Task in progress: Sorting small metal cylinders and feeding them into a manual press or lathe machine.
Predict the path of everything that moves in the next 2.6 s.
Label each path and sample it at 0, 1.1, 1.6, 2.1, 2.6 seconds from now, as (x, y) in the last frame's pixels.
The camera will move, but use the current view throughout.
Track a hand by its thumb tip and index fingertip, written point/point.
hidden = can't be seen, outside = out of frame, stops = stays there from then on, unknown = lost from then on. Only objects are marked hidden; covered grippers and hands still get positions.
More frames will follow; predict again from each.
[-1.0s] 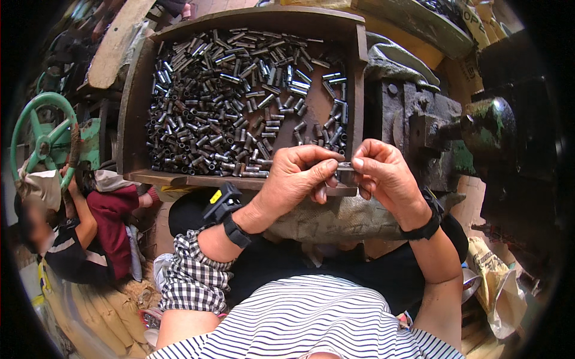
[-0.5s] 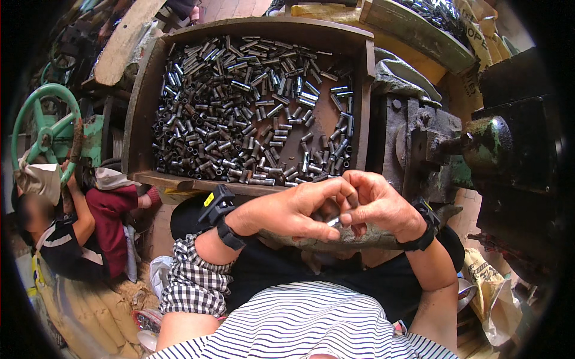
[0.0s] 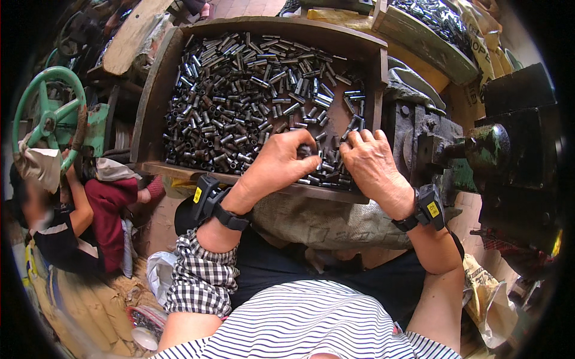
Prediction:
small shiny metal sleeve: hidden hidden (356, 155) (364, 166) (363, 161)
small dark hollow metal cylinder: (305, 151) hidden hidden (330, 144) (332, 143)
left hand: (316, 158)/(310, 144) (320, 160)/(313, 146) (347, 157)/(340, 160) (340, 150)/(343, 151) (343, 151)/(347, 149)
right hand: (355, 157)/(352, 149) (350, 174)/(361, 166) (360, 171)/(357, 163) (375, 166)/(371, 160) (377, 157)/(372, 160)

